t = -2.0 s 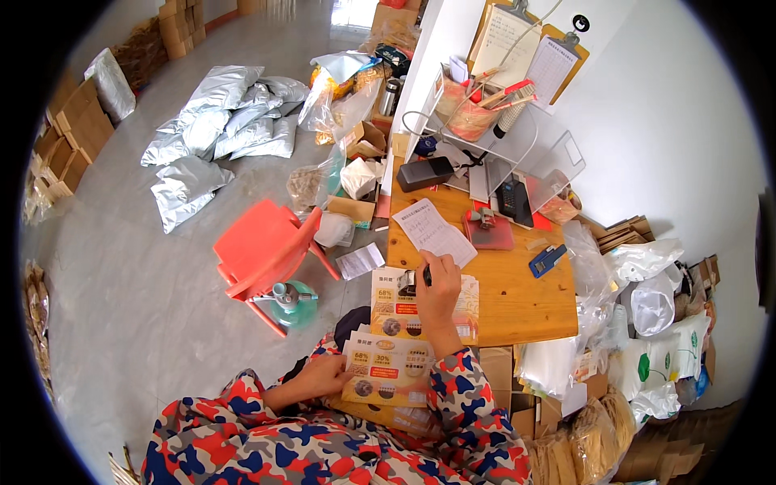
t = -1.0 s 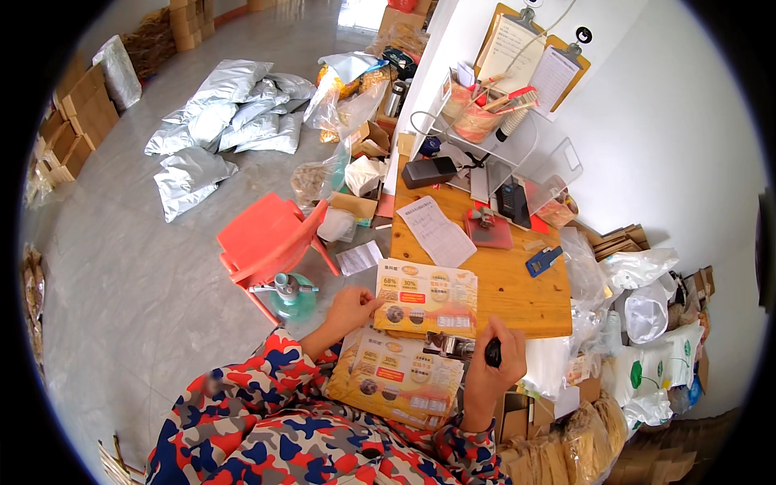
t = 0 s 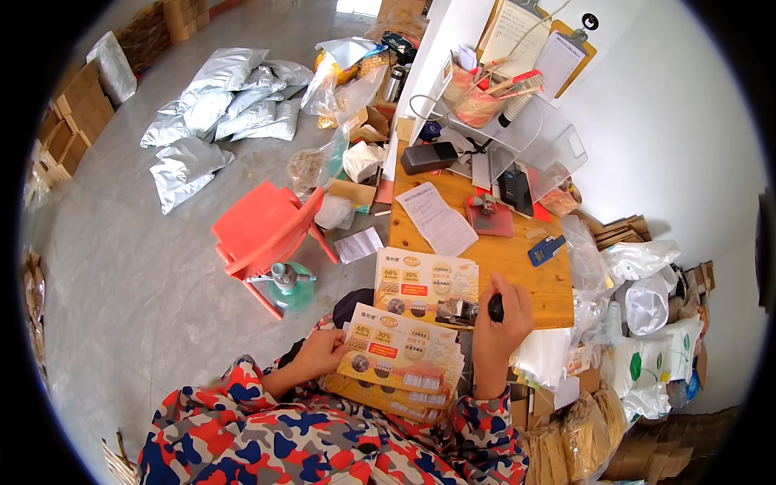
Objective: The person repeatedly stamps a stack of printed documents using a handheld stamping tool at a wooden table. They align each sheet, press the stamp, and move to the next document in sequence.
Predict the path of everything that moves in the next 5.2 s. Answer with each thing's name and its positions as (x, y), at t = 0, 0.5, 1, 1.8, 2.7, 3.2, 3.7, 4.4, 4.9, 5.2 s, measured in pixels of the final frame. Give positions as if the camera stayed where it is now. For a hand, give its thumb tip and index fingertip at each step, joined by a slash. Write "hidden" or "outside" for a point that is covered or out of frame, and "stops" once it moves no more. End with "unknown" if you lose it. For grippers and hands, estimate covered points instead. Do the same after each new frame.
metal stamp with black handle: (469, 312) (425, 261) (458, 262) (464, 346) (474, 349) (447, 277) (423, 263) (477, 304) (467, 290) (426, 263)
yellow printed label sheet: (398, 350) (393, 369) (393, 369) (393, 369) (393, 369) hidden hidden hidden hidden hidden
yellow printed label sheet: (426, 289) (426, 289) (426, 289) (426, 289) (411, 291) (395, 366) (390, 370) (390, 370) hidden hidden
yellow printed label sheet: hidden hidden hidden hidden hidden (419, 289) (419, 289) (414, 290) (396, 359) (385, 370)
left hand: (347, 347)/(343, 351) (352, 365)/(349, 364) (353, 340)/(347, 334) (403, 311)/(390, 324) (361, 293)/(357, 298) (353, 341)/(339, 333) (386, 290)/(371, 301) (373, 292)/(368, 299) (359, 348)/(355, 344) (357, 310)/(345, 309)
right hand: (488, 287)/(493, 273) (434, 238)/(435, 228) (479, 240)/(484, 225) (491, 323)/(493, 314) (499, 327)/(503, 319) (461, 254)/(463, 242) (432, 246)/(433, 234) (504, 278)/(510, 265) (489, 265)/(494, 253) (438, 239)/(438, 225)

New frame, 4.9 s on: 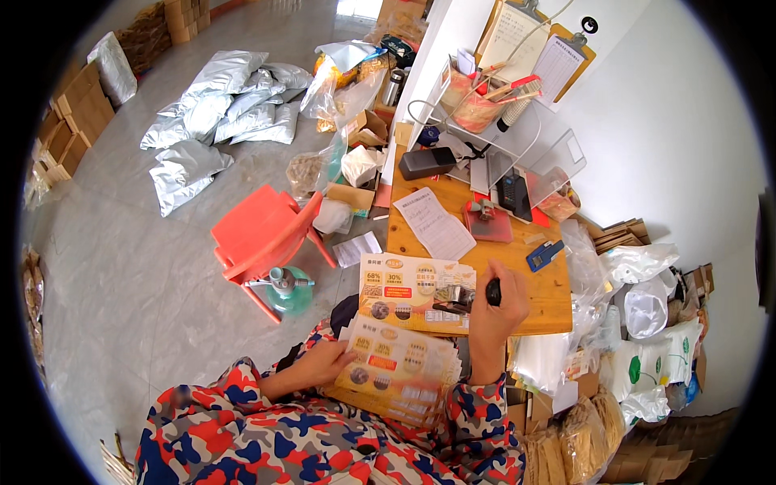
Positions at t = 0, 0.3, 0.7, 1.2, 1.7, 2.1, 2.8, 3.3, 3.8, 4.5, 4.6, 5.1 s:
metal stamp with black handle: (466, 297) (425, 270) (408, 266) (466, 282) (437, 270) (425, 270) (483, 358) (468, 363) (472, 360) (469, 360) stops
yellow printed label sheet: (412, 292) (412, 292) (403, 294) (412, 302) (394, 365) (392, 360) (405, 383) stops
yellow printed label sheet: hidden hidden hidden hidden (423, 296) (423, 296) (423, 296) (421, 296) (416, 293) (410, 301) (408, 301) (414, 292)
left hand: (357, 353)/(353, 349) (356, 316)/(344, 314) (371, 288)/(365, 291) (368, 297)/(368, 303) (351, 360)/(344, 356) (347, 352)/(343, 350) (372, 353)/(350, 345) (377, 295)/(368, 305) (362, 294)/(355, 299) (365, 294)/(358, 294) (362, 293)/(354, 295) (368, 294)/(370, 303)
right hand: (488, 272)/(493, 261) (437, 246)/(437, 232) (416, 249)/(417, 238) (490, 250)/(496, 232) (452, 245)/(453, 234) (439, 252)/(440, 244) (512, 337)/(517, 329) (495, 343)/(498, 335) (498, 341)/(502, 334) (493, 341)/(497, 334) stops

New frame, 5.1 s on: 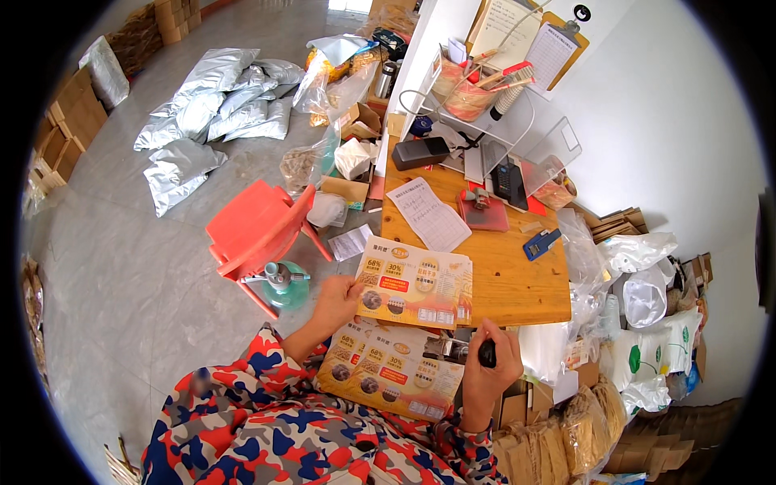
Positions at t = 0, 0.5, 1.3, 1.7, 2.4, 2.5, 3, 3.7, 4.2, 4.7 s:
metal stamp with black handle: (461, 350) (462, 350) (458, 351) (470, 347) (416, 268) (413, 267) (459, 269) (423, 256) (429, 255) (471, 292)
yellow printed label sheet: (409, 283) (413, 297) (409, 298) (399, 347) (382, 368) (382, 368) (382, 368) hidden hidden hidden
yellow printed label sheet: hidden hidden hidden (411, 290) (411, 290) (411, 290) (412, 298) (390, 370) stops
left hand: (363, 286)/(365, 295) (362, 290)/(353, 291) (358, 301)/(351, 310) (350, 347)/(342, 350) (371, 302)/(359, 307) (373, 304)/(362, 308) (372, 299)/(363, 305) (349, 373)/(337, 371) (376, 289)/(366, 298) (358, 289)/(356, 292)
right hand: (484, 331)/(489, 321) (482, 332)/(488, 321) (478, 332)/(483, 321) (493, 330)/(498, 319) (430, 247)/(429, 231) (425, 253)/(425, 237) (492, 242)/(494, 227) (437, 229)/(437, 215) (450, 226)/(449, 213) (503, 257)/(504, 245)

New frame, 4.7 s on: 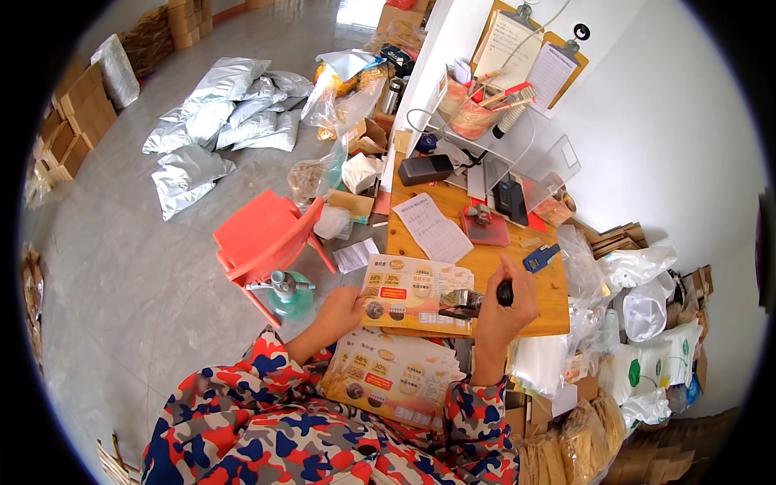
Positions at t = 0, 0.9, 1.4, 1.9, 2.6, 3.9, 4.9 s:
metal stamp with black handle: (472, 302) (414, 268) (465, 290) (467, 321) (419, 267) (462, 315) (438, 271)
yellow printed label sheet: (411, 293) (385, 375) (385, 375) (385, 375) hidden hidden hidden
yellow printed label sheet: hidden (416, 293) (416, 293) (405, 293) (388, 375) (389, 383) hidden
yellow printed label sheet: hidden hidden hidden hidden (415, 296) (392, 314) (387, 377)
left hand: (363, 300)/(360, 303) (354, 338)/(339, 339) (376, 298)/(368, 307) (351, 303)/(347, 303) (347, 380)/(333, 371) (346, 316)/(340, 314) (383, 295)/(369, 307)
right hand: (503, 268)/(504, 257) (427, 251)/(426, 239) (491, 267)/(495, 254) (494, 295)/(496, 285) (432, 244)/(431, 231) (488, 289)/(490, 276) (459, 248)/(462, 234)

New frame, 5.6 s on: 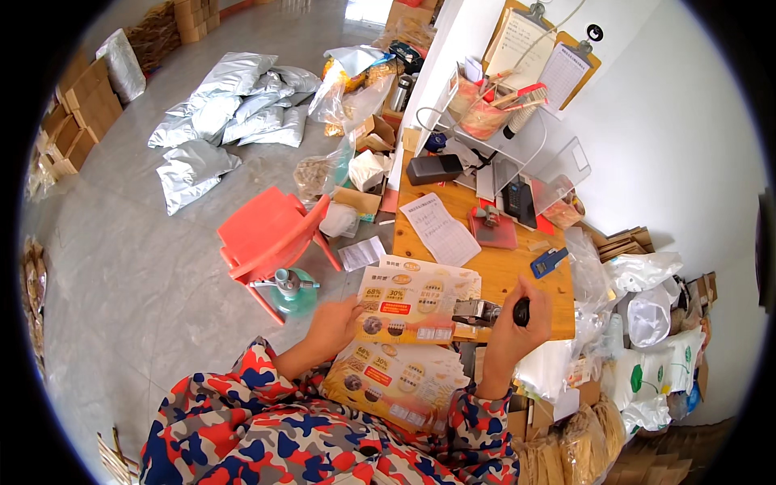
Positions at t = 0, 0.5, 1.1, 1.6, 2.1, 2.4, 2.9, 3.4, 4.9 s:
metal stamp with black handle: (487, 313) (429, 270) (462, 280) (488, 309) (477, 311) (477, 315) (478, 318) (473, 308) (480, 332)
yellow printed label sheet: (407, 307) (390, 377) (389, 382) (389, 382) hidden hidden hidden hidden hidden
yellow printed label sheet: hidden (423, 297) (423, 297) (412, 321) (416, 310) (415, 313) (411, 315) (393, 346) (394, 381)
yellow printed label sheet: hidden hidden hidden (432, 270) (432, 270) (432, 270) (432, 270) (432, 270) (420, 302)
left hand: (361, 310)/(355, 310) (351, 359)/(333, 353) (380, 291)/(371, 298) (367, 313)/(367, 314) (374, 313)/(372, 314) (379, 315)/(376, 323) (370, 310)/(372, 300) (351, 339)/(347, 330) (369, 301)/(361, 309)
right hand: (517, 290)/(521, 276) (442, 248)/(443, 235) (491, 254)/(496, 239) (516, 282)/(521, 269) (508, 281)/(514, 266) (508, 286)/(512, 272) (508, 290)/(511, 278) (499, 280)/(504, 268) (508, 307)/(512, 294)

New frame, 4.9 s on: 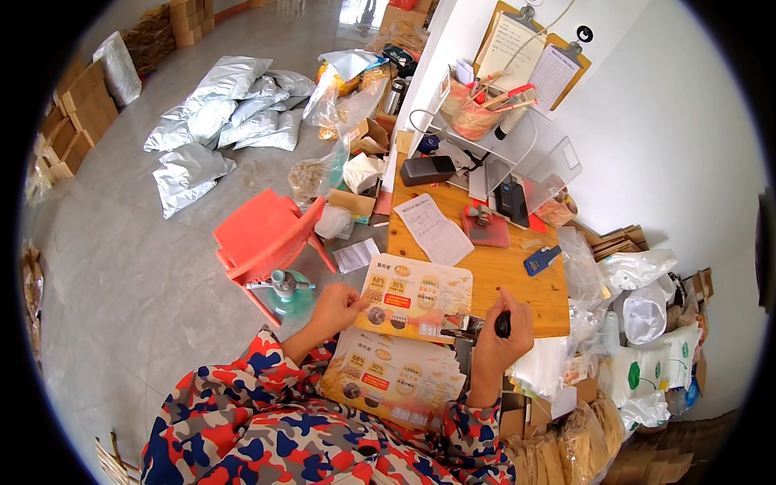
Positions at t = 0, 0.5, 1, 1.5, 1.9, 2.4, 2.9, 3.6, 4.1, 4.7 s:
metal stamp with black handle: (473, 327) (466, 319) (425, 269) (451, 283) (446, 359) (450, 363) (455, 370) (449, 369) (459, 315) (406, 272)
yellow printed label sheet: (413, 299) (392, 344) (385, 379) (394, 379) (394, 379) (394, 379) (394, 379) (394, 379) hidden hidden
yellow printed label sheet: hidden (420, 292) (420, 292) (420, 292) (420, 292) (420, 292) (421, 295) (406, 296) (386, 367) (381, 373)
left hand: (364, 301)/(355, 309) (344, 341)/(347, 344) (343, 367)/(324, 364) (409, 377)/(407, 387) outside (417, 369)/(398, 391) (381, 293)/(363, 298) (361, 299)/(361, 293) (342, 363)/(335, 362) (367, 297)/(356, 306)
right hand: (501, 302)/(504, 289) (492, 293)/(496, 280) (437, 248)/(439, 236) (471, 266)/(475, 252) (466, 337)/(469, 326) (464, 346)/(467, 333) (477, 350)/(478, 341) (467, 351)/(471, 339) (476, 289)/(481, 277) (415, 259)/(417, 247)

